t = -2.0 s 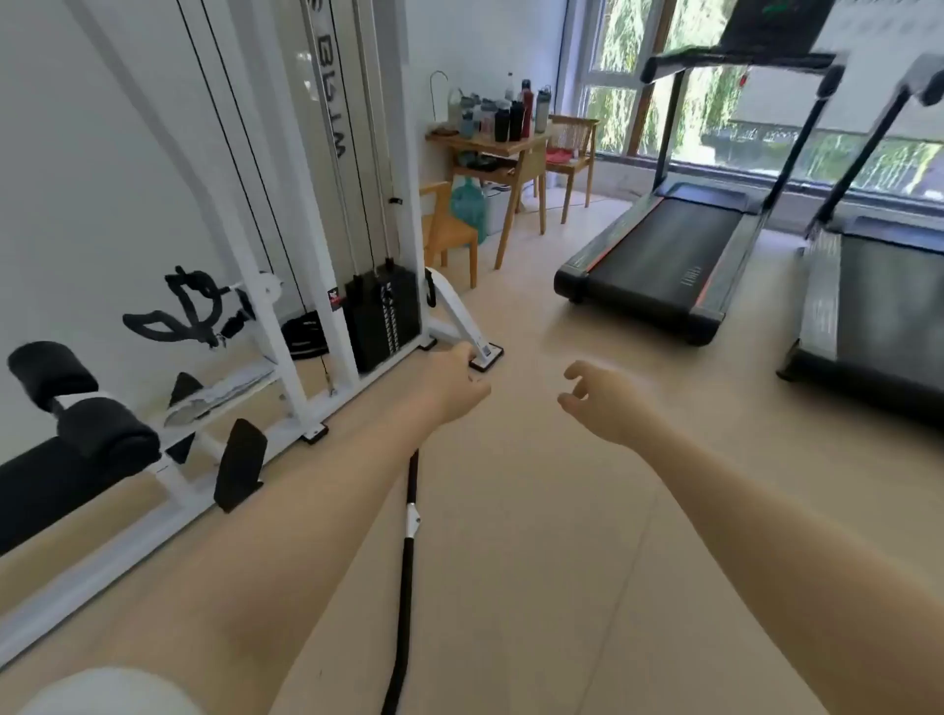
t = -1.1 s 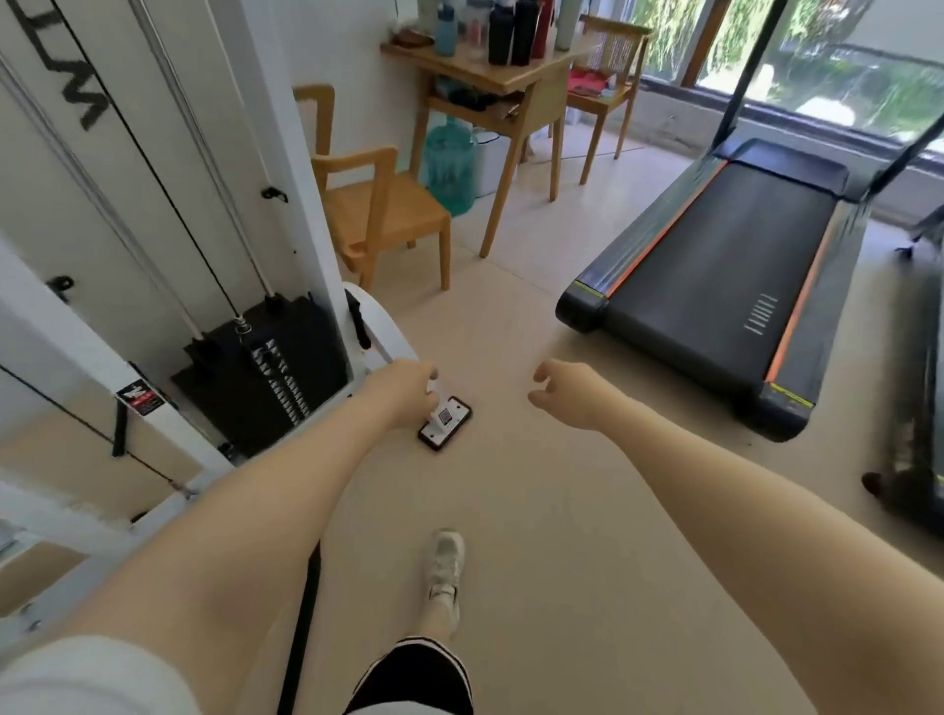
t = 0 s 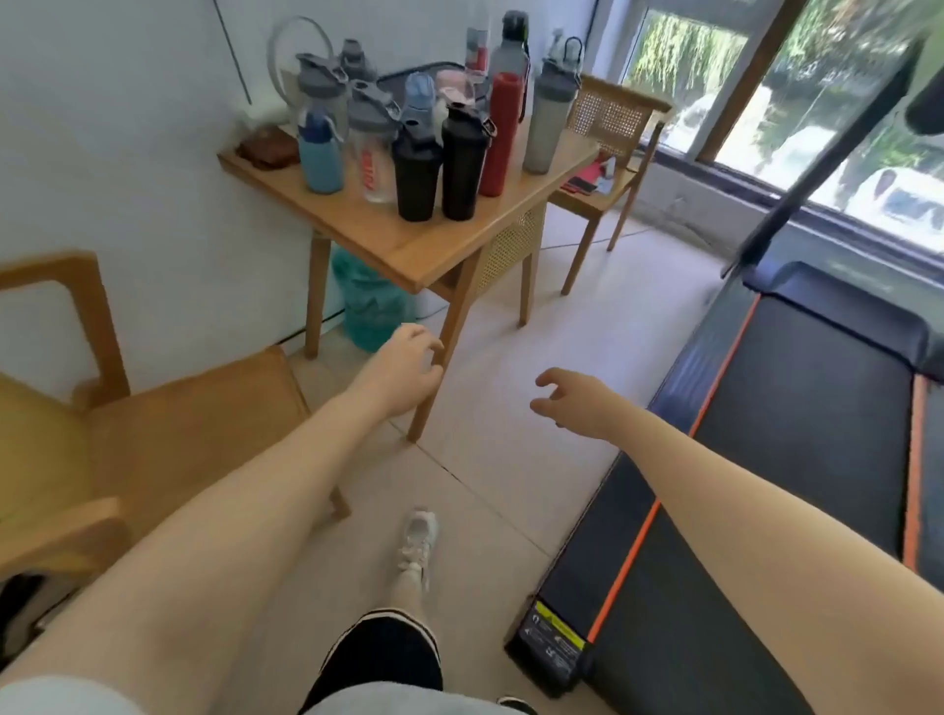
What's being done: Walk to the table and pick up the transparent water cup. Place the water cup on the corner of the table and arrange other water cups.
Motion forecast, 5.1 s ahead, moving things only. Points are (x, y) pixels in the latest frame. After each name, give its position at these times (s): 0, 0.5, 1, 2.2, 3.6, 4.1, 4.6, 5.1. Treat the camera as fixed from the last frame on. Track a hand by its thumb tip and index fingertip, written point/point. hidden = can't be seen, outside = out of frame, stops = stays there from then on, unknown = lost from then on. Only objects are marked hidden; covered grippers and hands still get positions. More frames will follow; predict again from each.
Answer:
smoky bottle with black cap and strap: (510, 59) (510, 59) (510, 59) (518, 44) outside (270, 94) (274, 98) (262, 91)
clear bottle with white lid and blue loop: hidden (576, 4) hidden (573, 35) (374, 41) (359, 96) stops
left hand: (443, 361)/(442, 340) (556, 128)/(559, 126) outside (529, 3)/outside outside (276, 40)/(232, 16) (276, 32)/(239, 0) (339, 136)/(320, 102)
right hand: (528, 399)/(535, 383) (585, 195)/(587, 201) (626, 83)/(624, 88) (572, 22)/(547, 10) (369, 20)/outside (362, 98)/(353, 57) (349, 71)/(329, 55) (303, 68)/(287, 58)

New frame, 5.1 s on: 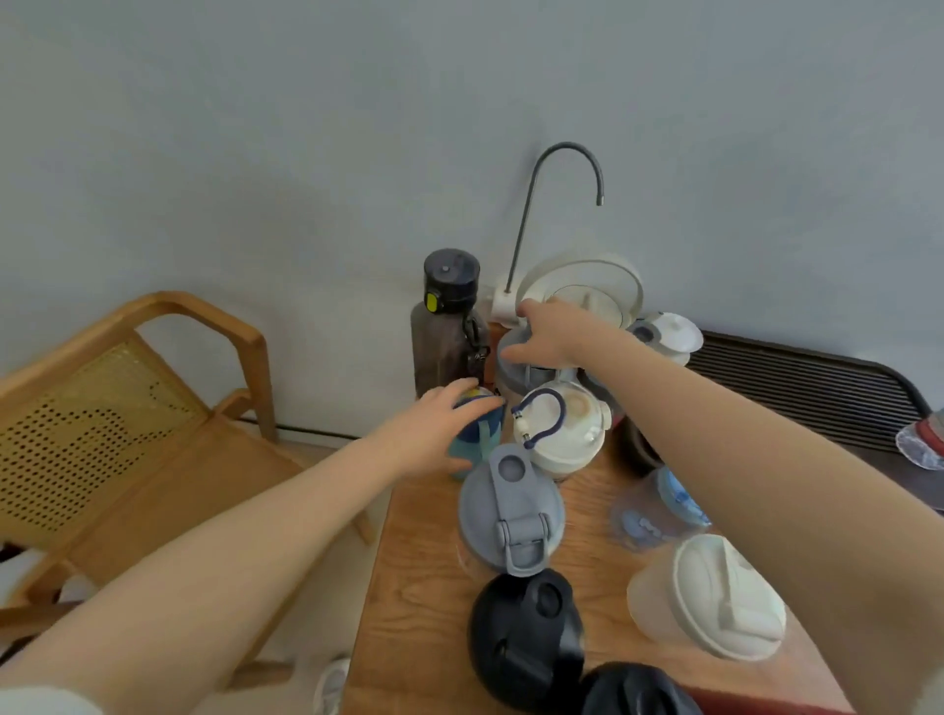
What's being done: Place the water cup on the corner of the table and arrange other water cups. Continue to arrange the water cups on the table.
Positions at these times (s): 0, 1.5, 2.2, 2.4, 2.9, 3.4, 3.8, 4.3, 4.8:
clear bottle with white lid and blue loop: (561, 431) (576, 428) (533, 410) (533, 410) (533, 410) (533, 410) (533, 410) (514, 422) (512, 396)
clear Foyes shaker with gray lid: (524, 366) (727, 422) (597, 506) (596, 518) (606, 509) stops
clear shaker with gray lid and red lettering: (509, 516) (509, 516) (509, 516) (507, 518) (483, 532) (486, 516) (419, 599) (418, 582) (418, 582)
teal bottle with blue lid: (475, 431) (419, 448) stops
small black shaker: (527, 640) (527, 640) (527, 640) (527, 640) (510, 647) (496, 642) (514, 645) (535, 636) (535, 636)
left hand: (474, 458)/(500, 393) (602, 475)/(590, 385) (572, 495)/(578, 448) (508, 592)/(548, 470) (446, 545)/(473, 504) (461, 557)/(539, 494) (374, 611)/(461, 612) (420, 377)/(433, 301) (487, 355)/(446, 296)
right hand: (502, 348)/(517, 309) (757, 426)/(774, 296) (589, 544)/(586, 445) (580, 557)/(583, 439) (482, 688)/(535, 584) (466, 713)/(516, 567) (482, 626)/(535, 528) (502, 424)/(515, 339) (519, 401)/(502, 321)

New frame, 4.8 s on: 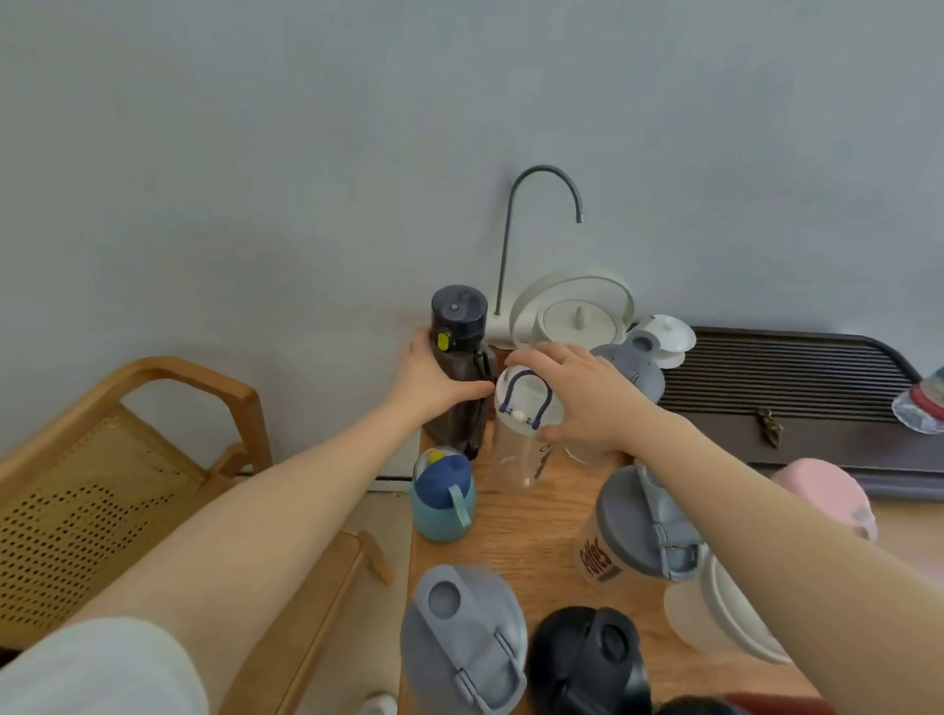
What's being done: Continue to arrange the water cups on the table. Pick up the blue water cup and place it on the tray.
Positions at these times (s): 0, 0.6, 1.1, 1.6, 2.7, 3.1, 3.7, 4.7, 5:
smoky bottle with black cap and strap: (459, 372) (459, 368) (447, 368) (451, 350) stops
clear bottle with white lid and blue loop: (525, 425) (519, 412) (513, 402) (518, 411) (521, 408) (520, 379) stops
clear Foyes shaker with gray lid: (637, 531) (637, 531) (637, 531) (637, 531) (637, 531) (630, 528) (489, 505) (488, 476) (487, 460)
clear shaker with gray lid: (627, 376) (627, 376) (627, 376) (595, 403) (589, 409) (595, 398) stops
teal bottle with blue lid: (443, 495) (443, 495) (443, 495) (443, 495) (443, 495) (457, 505) (384, 453) (771, 475) (845, 452)
left hand: (494, 386)/(444, 332) (483, 406)/(474, 341) (479, 398)/(424, 310) (514, 410)/(545, 342) (535, 409)/(560, 322) (483, 524)/(476, 446) (405, 476)/(420, 387) (522, 504)/(532, 418) (585, 518)/(592, 443)
right hand: (535, 431)/(506, 353) (509, 418)/(511, 339) (500, 413)/(525, 322) (582, 408)/(596, 356) (576, 418)/(604, 326) (635, 583)/(604, 452) (437, 496)/(468, 387) (737, 487)/(807, 414) (798, 464)/(898, 384)

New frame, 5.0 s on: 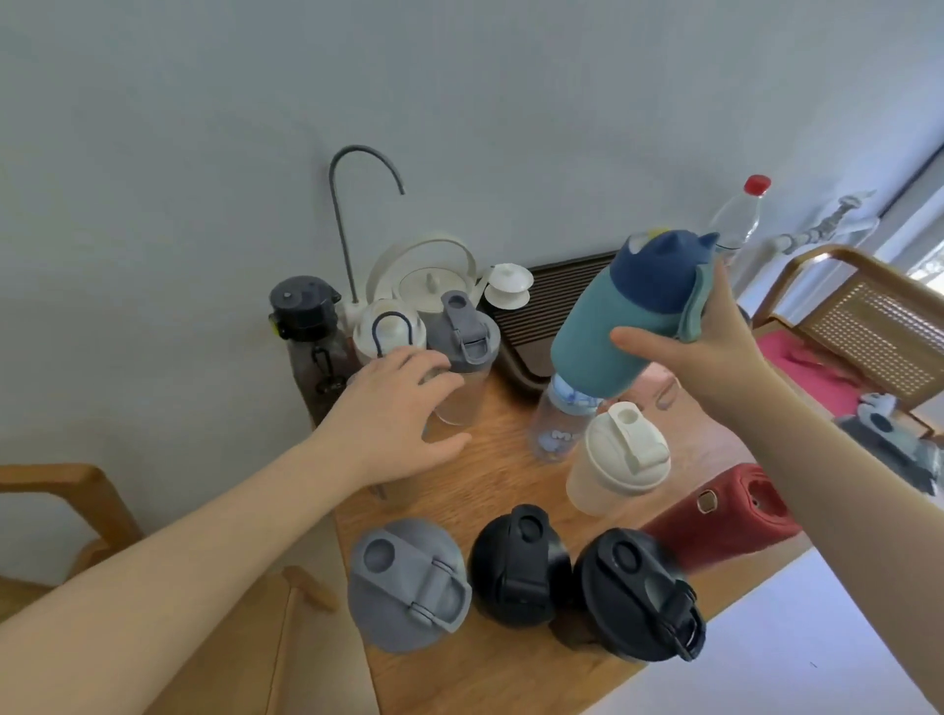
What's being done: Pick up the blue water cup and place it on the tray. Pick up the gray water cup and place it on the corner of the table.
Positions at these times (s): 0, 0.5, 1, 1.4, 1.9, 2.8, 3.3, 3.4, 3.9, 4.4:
tall frosted gray shaker: (889, 447) (889, 447) (889, 447) (889, 447) (899, 397) (747, 229) (544, 432) (538, 430) (544, 433) (522, 437)
teal bottle with blue lid: (631, 313) (803, 272) (723, 391) stops
small clear bottle with light blue lid: (565, 417) (565, 417) (565, 417) (565, 417) (565, 417) (565, 417) (565, 417) (565, 417) (559, 392) (584, 398)
left hand: (477, 434)/(469, 377) (662, 398)/(646, 340) (692, 391)/(674, 357) (661, 422)/(640, 377) (695, 424)/(674, 387) (605, 455)/(632, 424) (536, 428)/(507, 341) (545, 423)/(520, 347) (562, 441)/(526, 363) (534, 458)/(531, 372)
right hand: (609, 335)/(650, 256) (785, 289)/(809, 219) (729, 411)/(720, 359) (842, 402)/(822, 359) (907, 405)/(878, 294) (766, 195)/(793, 56) (515, 456)/(475, 349) (518, 459)/(487, 336) (574, 409)/(540, 379) (658, 478)/(560, 444)

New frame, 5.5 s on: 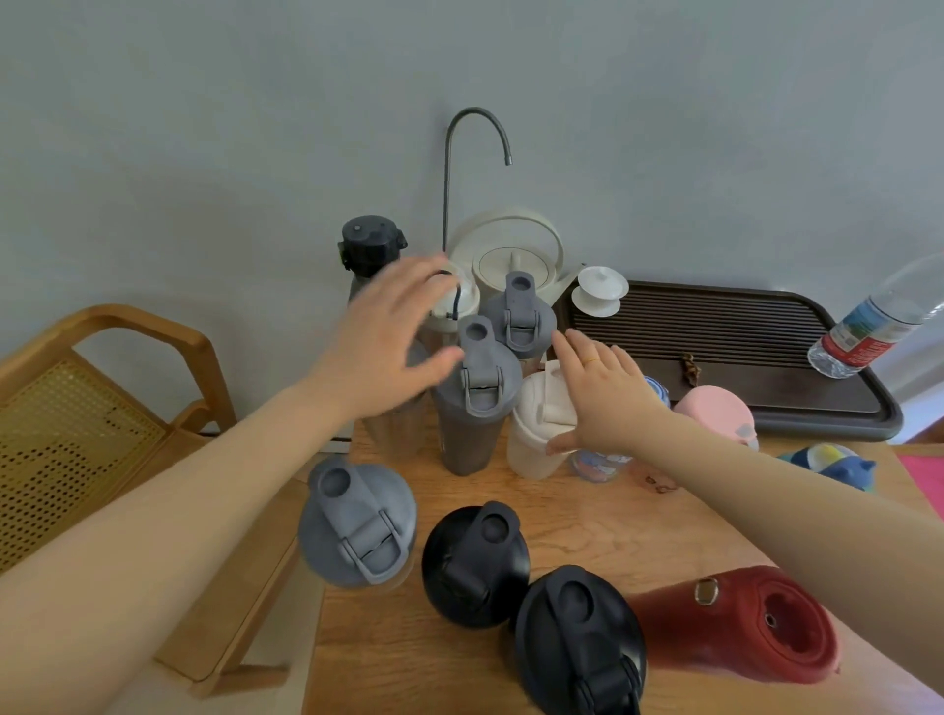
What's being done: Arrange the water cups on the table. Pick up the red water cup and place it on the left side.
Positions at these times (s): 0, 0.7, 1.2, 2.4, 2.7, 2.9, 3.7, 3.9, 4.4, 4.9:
clear Foyes shaker with gray lid: (395, 405) (388, 386) (383, 363) stops
clear shaker with gray lid and red lettering: (358, 523) (358, 523) (372, 522) (364, 454) stops
tall frosted gray shaker: (475, 398) (453, 398) (473, 370) stops
small black shaker: (475, 563) (475, 563) (457, 561) (455, 519) (483, 505) (483, 505) (483, 505) (483, 505) (460, 519) (430, 564)
large black shaker: (575, 641) (575, 641) (575, 641) (575, 641) (575, 641) (586, 638) (593, 518) (579, 499) stops
red thermos: (733, 625) (733, 625) (733, 625) (733, 625) (733, 625) (730, 643) (720, 603) (703, 639) (356, 713) (249, 625)
left hand: (464, 345)/(456, 272) (394, 413)/(385, 316) (368, 494)/(343, 467) (509, 507)/(513, 482) outside/(636, 606) outside/(620, 574) (619, 560)/(643, 431) (659, 710)/(646, 507) outside/(349, 624) (269, 684)/(260, 543)
right hand: (540, 447)/(554, 327) (439, 419)/(452, 319) (441, 590)/(461, 502) (640, 444)/(614, 429) (757, 670)/(741, 520) (738, 709)/(727, 543) (712, 641)/(714, 512) (715, 712)/(681, 524) (437, 501)/(467, 429) (418, 571)/(453, 469)

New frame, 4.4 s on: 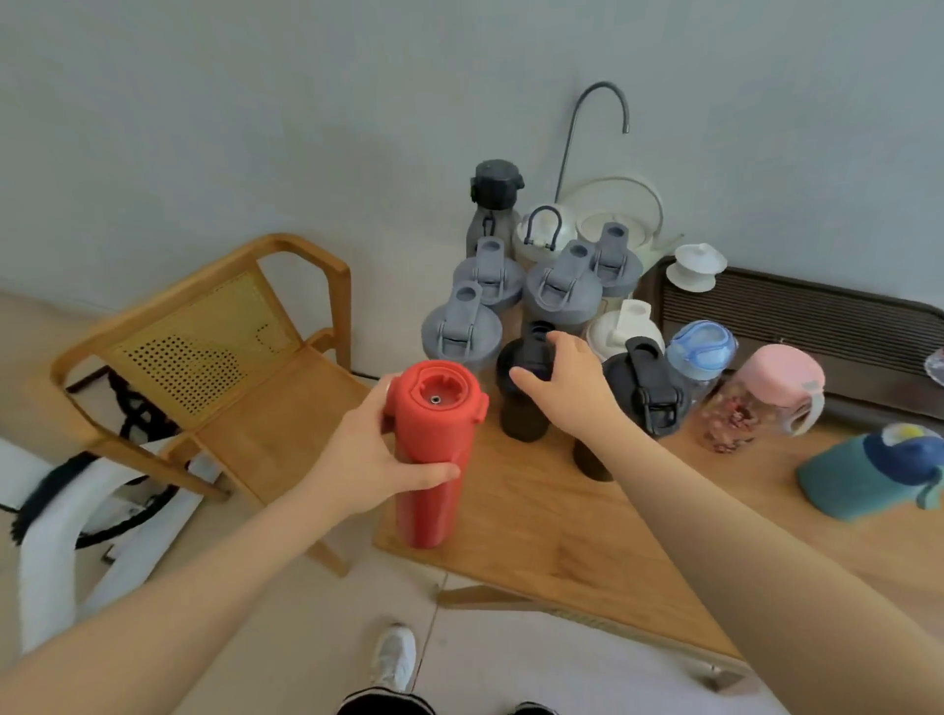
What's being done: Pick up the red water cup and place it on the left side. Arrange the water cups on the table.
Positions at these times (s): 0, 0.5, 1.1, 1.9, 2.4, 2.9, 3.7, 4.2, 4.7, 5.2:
clear shaker with gray lid and red lettering: (462, 332) (462, 332) (462, 332) (499, 362) (521, 373) (534, 351) stops
small black shaker: (525, 383) (497, 409) (562, 473) (520, 418) (520, 418) (520, 418) (643, 483) (683, 494) (713, 413) (705, 409)
large black shaker: (631, 405) (631, 405) (631, 405) (631, 405) (631, 405) (598, 404) (631, 394) (614, 395) (614, 407) (613, 397)
red thermos: (434, 450) (370, 383) (381, 382) (398, 353) (450, 342) (467, 338) stops
left hand: (461, 478)/(442, 386) (385, 412)/(394, 331) (388, 412)/(413, 336) (418, 371)/(409, 304) (467, 361)/(465, 298) (485, 353)/(483, 268) (667, 433)/(690, 373) (648, 429)/(678, 370) (646, 434)/(677, 370) (627, 423)/(685, 373)
right hand: (510, 365)/(545, 327) (484, 424)/(527, 356) (561, 458)/(654, 435) (478, 384)/(524, 341) (522, 324)/(556, 313) (552, 338)/(600, 320) (604, 531)/(641, 437) (635, 503)/(657, 453) (678, 402)/(711, 381) (659, 443)/(715, 378)

